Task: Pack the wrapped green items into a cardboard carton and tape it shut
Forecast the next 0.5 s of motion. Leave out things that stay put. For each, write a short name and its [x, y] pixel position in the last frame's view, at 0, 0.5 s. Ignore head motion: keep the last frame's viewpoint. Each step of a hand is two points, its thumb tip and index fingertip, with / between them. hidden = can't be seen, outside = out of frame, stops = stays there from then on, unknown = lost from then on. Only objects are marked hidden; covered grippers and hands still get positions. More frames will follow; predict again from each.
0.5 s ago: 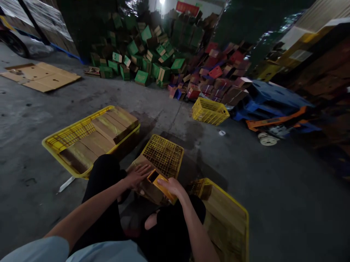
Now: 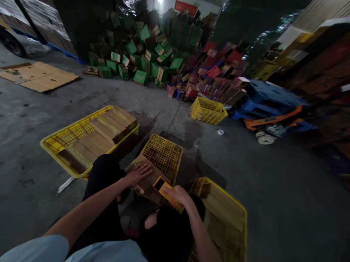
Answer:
left hand: [145, 190]/[151, 170] [150, 197]/[159, 178]

